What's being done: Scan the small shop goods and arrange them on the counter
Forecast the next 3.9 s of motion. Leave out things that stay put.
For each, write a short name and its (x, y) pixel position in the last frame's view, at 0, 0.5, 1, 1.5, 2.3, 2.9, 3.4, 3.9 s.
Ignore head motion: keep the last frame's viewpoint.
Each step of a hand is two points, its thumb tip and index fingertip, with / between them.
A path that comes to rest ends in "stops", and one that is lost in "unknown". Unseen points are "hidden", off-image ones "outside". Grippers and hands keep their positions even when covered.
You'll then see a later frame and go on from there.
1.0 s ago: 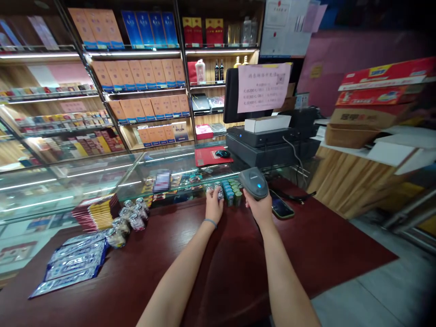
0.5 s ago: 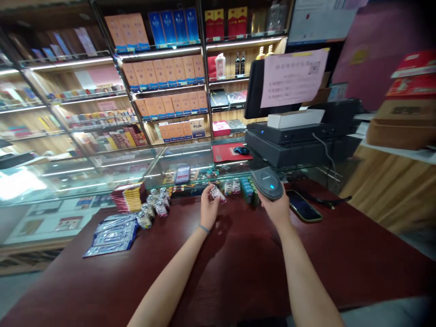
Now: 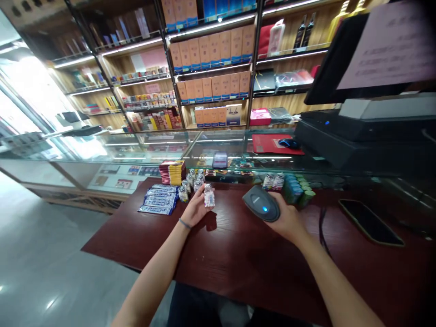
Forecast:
gray handheld barcode scanner: (262, 204) (241, 224) (245, 220) (249, 216) (267, 203) (270, 200) (282, 191) (327, 184)
small clear jar of pink candy: (209, 196) (203, 194) (205, 194) (197, 191) stops
left hand: (205, 195)/(206, 184) (198, 189)/(201, 182) (200, 192)/(200, 182) (202, 195)/(195, 187) (201, 198)/(196, 189) (199, 197)/(194, 186) (208, 197)/(201, 188) (264, 189)/(257, 174)
right hand: (264, 214)/(265, 195) (251, 233)/(244, 222) (251, 229)/(244, 214) (255, 226)/(248, 211) (262, 211)/(267, 198) (264, 209)/(270, 196) (273, 200)/(282, 191) (310, 189)/(318, 187)

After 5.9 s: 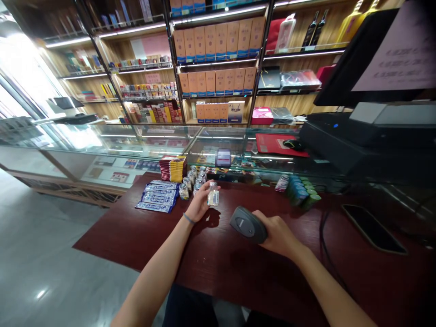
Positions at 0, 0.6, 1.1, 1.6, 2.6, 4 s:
gray handheld barcode scanner: (248, 224) (261, 210) (263, 209) (263, 209) (318, 191) (335, 192)
small clear jar of yellow candy: (213, 195) (204, 183) (175, 199) (178, 198) stops
small clear jar of pink candy: (282, 183) (282, 183) (282, 183) (282, 183) (282, 183) (261, 190)
left hand: (212, 189)/(213, 181) (201, 184)/(196, 170) (178, 201)/(172, 192) (182, 202)/(178, 192) (249, 199)/(249, 184) (264, 194)/(262, 180)
right hand: (257, 235)/(251, 223) (262, 220)/(262, 207) (262, 219)/(264, 205) (261, 219)/(262, 203) (304, 198)/(314, 191) (318, 198)/(331, 194)

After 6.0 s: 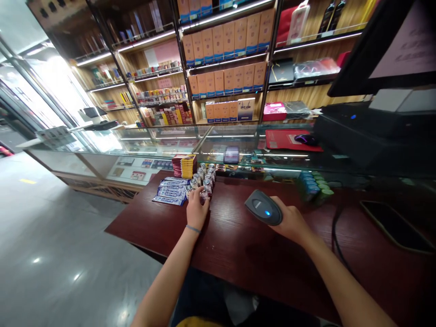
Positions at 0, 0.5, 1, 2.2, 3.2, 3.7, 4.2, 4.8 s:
gray handheld barcode scanner: (264, 208) (263, 209) (263, 208) (400, 189) (328, 186) (261, 211) (269, 206) (279, 199)
small blue mint tin: (311, 193) (311, 193) (311, 193) (311, 190) (243, 185) (228, 186) (227, 186) (228, 175)
left hand: (206, 198)/(203, 188) (206, 199)/(203, 188) (207, 197)/(203, 186) (313, 197)/(315, 182) (243, 182)/(239, 174) (226, 181)/(226, 174) (227, 181)/(227, 175) (233, 178)/(226, 172)
right hand: (266, 217)/(263, 202) (268, 218)/(262, 202) (267, 217)/(264, 201) (372, 191)/(383, 190) (312, 194)/(321, 186) (271, 221)/(263, 205) unknown

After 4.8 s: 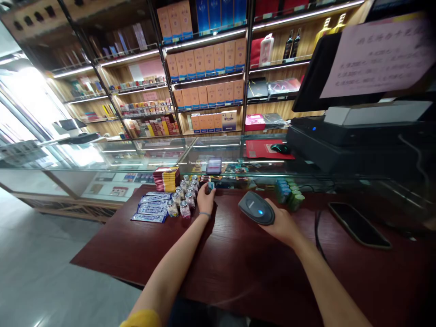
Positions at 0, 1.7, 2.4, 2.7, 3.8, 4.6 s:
gray handheld barcode scanner: (257, 209) (309, 192) (333, 191) (347, 190) (252, 215) (249, 218)
small blue mint tin: (285, 194) (285, 194) (287, 193) (284, 194) (212, 196) (211, 195)
left hand: (215, 189)/(209, 184) (234, 188)/(225, 178) (286, 200)/(285, 187) (285, 199)/(285, 192) (210, 193)/(210, 186) (209, 192)/(207, 185)
right hand: (259, 220)/(257, 208) (294, 199)/(303, 191) unknown

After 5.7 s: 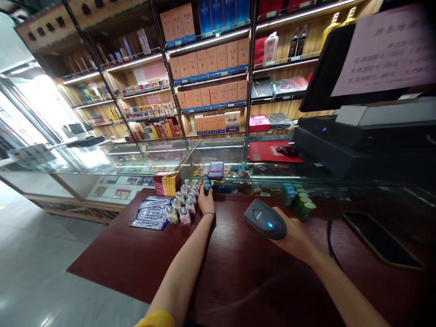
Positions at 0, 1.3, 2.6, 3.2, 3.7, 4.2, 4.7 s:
gray handheld barcode scanner: (266, 220) (351, 193) (304, 202) (250, 236) (253, 232) (257, 227) (263, 224)
small blue mint tin: (290, 195) (290, 195) (231, 197) (212, 201) (211, 200) (204, 197) (205, 191)
left hand: (212, 189)/(206, 182) (264, 196)/(261, 183) (230, 195)/(225, 188) (210, 196)/(211, 192) (209, 196)/(210, 192) (209, 197)/(202, 193) (210, 193)/(203, 188)
right hand: (268, 231)/(265, 217) (330, 201)/(335, 197) (296, 212)/(301, 199) (262, 246)/(251, 230) (265, 243)/(255, 229) (266, 238)/(259, 224) (271, 235)/(263, 220)

